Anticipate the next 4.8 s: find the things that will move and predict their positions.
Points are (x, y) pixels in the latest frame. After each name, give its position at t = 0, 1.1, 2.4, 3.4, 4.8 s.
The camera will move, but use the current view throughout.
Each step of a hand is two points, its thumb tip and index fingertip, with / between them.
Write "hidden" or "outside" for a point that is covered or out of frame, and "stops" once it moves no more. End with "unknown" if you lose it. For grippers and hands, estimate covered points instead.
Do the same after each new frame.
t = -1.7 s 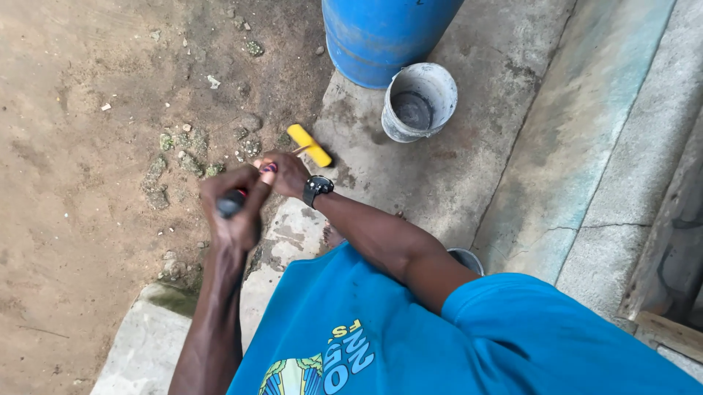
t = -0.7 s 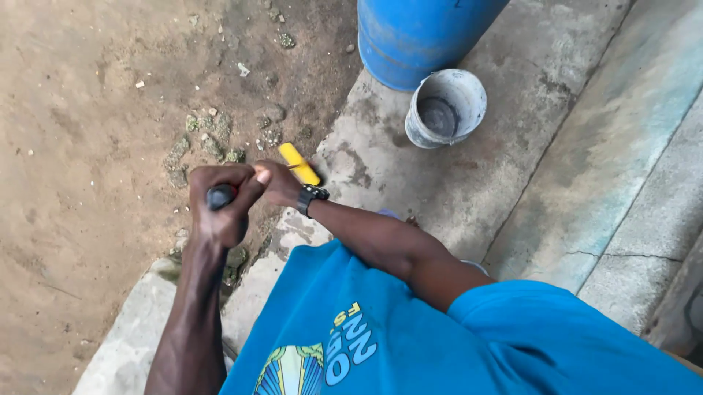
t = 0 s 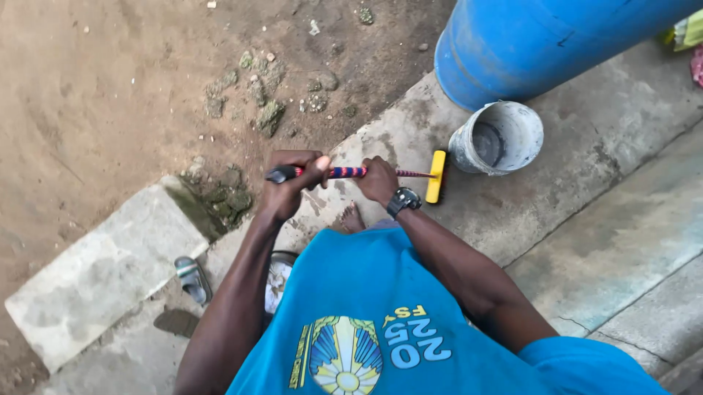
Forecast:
yellow broom with red and blue striped handle: (360, 172) (398, 202) (567, 229) (630, 215) (646, 183)
left hand: (325, 160)/(315, 184) (466, 193)/(427, 213) (634, 233)/(610, 236) (488, 148)/(478, 130) outside
right hand: (355, 173)/(364, 172) (358, 195)/(359, 190) (518, 217)/(530, 218) (590, 199)/(584, 205) (597, 177)/(601, 186)

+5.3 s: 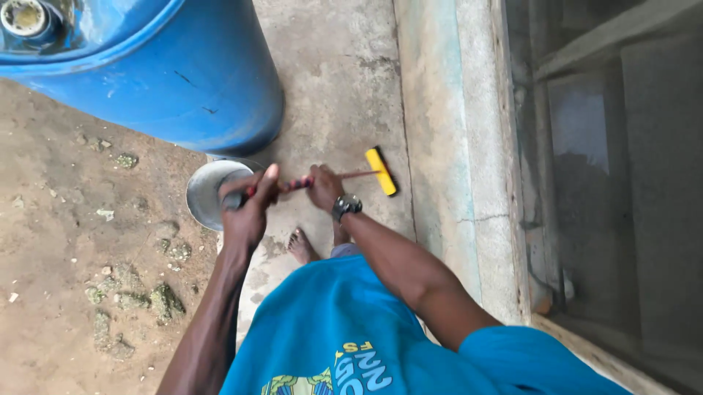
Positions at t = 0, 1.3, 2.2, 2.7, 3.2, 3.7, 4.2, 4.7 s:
yellow broom with red and blue striped handle: (308, 182) (291, 141) (303, 229) (298, 277) (311, 365) (344, 281) (327, 314) (325, 267)
left hand: (280, 172)/(289, 191) (285, 159)/(283, 182) (330, 305)/(327, 327) (325, 349)/(325, 370) outside (347, 358)/(342, 367) outside (335, 328)/(335, 343)
right hand: (312, 179)/(314, 177) (293, 149)/(295, 144) (306, 256)/(301, 249) (300, 276)/(295, 271) (312, 334)/(307, 328) (336, 262)/(340, 253) (313, 298)/(322, 289) (318, 253)/(318, 251)

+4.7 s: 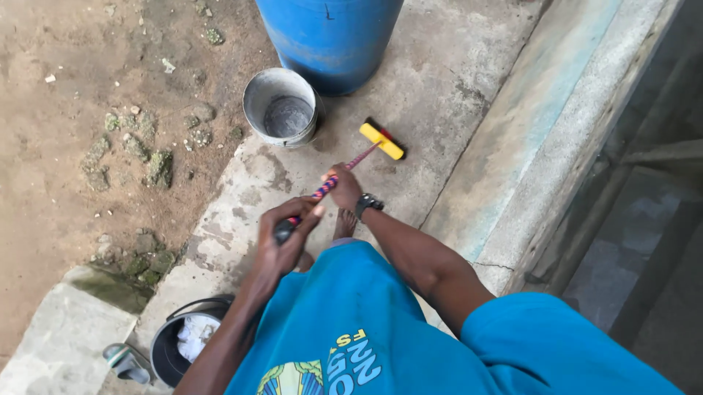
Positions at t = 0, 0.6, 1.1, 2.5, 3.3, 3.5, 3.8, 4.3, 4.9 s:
yellow broom with red and blue striped handle: (333, 181) (312, 167) (296, 214) (277, 234) (287, 229) (325, 216) (309, 230) (313, 222) (204, 239)
left hand: (321, 211)/(311, 226) (313, 206)/(307, 220) (293, 274)/(276, 294) (267, 298)/(249, 325) (282, 292)/(252, 311) (304, 260)/(285, 274) (287, 270)/(276, 288) (300, 283)/(280, 297) (267, 284)/(241, 298)
right hand: (327, 181)/(327, 179) (306, 167)/(312, 165) (289, 221)/(297, 216) (278, 237)/(285, 232) (285, 222)/(295, 221) (325, 205)/(333, 203) (311, 224)/(314, 223) (310, 214)/(322, 213) (190, 235)/(202, 231)

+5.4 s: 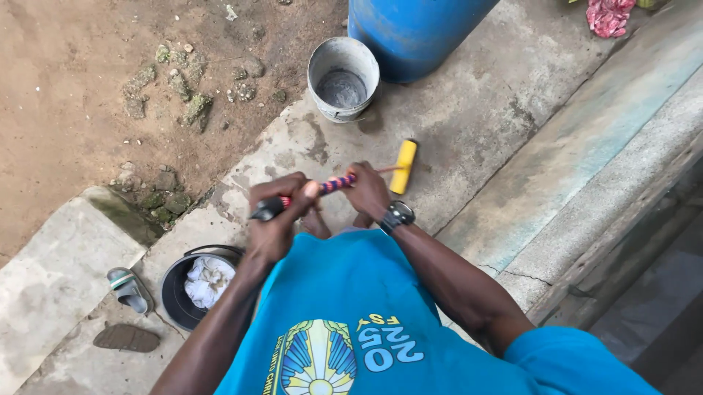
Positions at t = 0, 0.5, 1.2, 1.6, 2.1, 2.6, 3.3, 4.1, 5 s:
yellow broom with red and blue striped handle: (347, 179) (257, 170) (282, 193) (313, 219) (135, 161) (79, 138) (163, 119) (203, 199) (211, 253)
left hand: (319, 193)/(303, 216) (206, 163)/(212, 183) (244, 208)/(236, 232) (272, 223)/(263, 236) (31, 147)/(28, 170) (101, 197)/(92, 194) (183, 123)/(166, 129) (235, 205)/(224, 195) (239, 232)/(242, 236)
right hand: (338, 184)/(349, 179) (270, 171)/(268, 163) (288, 195)/(297, 194) (323, 222)/(330, 220) (174, 167)/(182, 168) (103, 147)/(110, 142) (182, 129)/(188, 127) (168, 244)/(180, 243) (116, 230)/(144, 234)

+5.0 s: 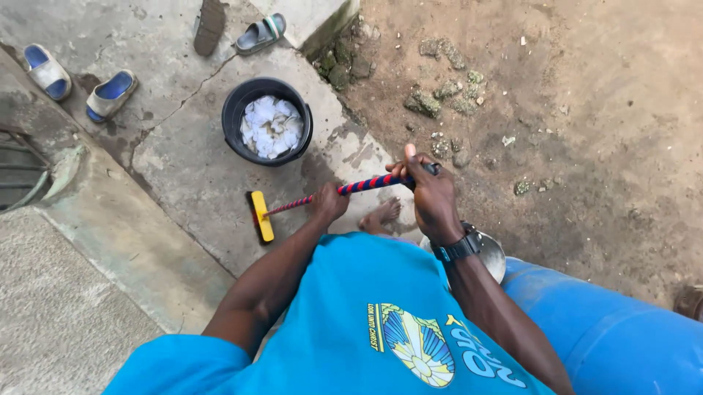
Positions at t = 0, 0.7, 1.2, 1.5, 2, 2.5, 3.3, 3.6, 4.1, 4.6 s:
yellow broom with red and blue striped handle: (347, 189) (514, 84) (498, 127) (532, 77) (476, 72) (493, 172) (498, 362) outside outside outside
left hand: (348, 192)/(342, 192) (497, 96)/(486, 97) (470, 149)/(470, 145) (512, 96)/(507, 87) (495, 81)/(485, 91) (500, 190)/(490, 199) (490, 388)/(470, 375) outside outside outside
right hand: (413, 152)/(404, 172) (617, 52)/(594, 77) (600, 70)/(593, 98) (545, 83)/(567, 105) (570, 88)/(586, 96) (445, 179)/(452, 191) (428, 335)/(421, 338) outside outside outside

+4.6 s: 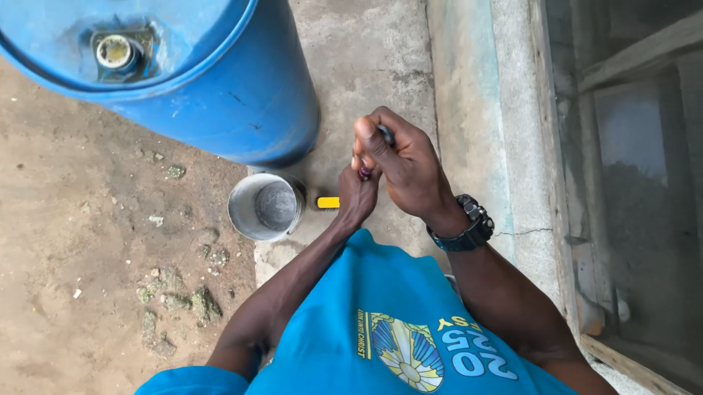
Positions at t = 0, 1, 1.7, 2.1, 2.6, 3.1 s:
yellow broom with red and blue striped handle: (364, 172) (362, 110) (426, 226) (445, 354) outside outside
left hand: (377, 165)/(370, 163) (387, 111)/(378, 124) (455, 231)/(431, 237) (468, 375)/(453, 369) outside outside
right hand: (365, 127)/(359, 145) (414, 229)/(427, 232) (400, 359)/(418, 349) outside outside outside

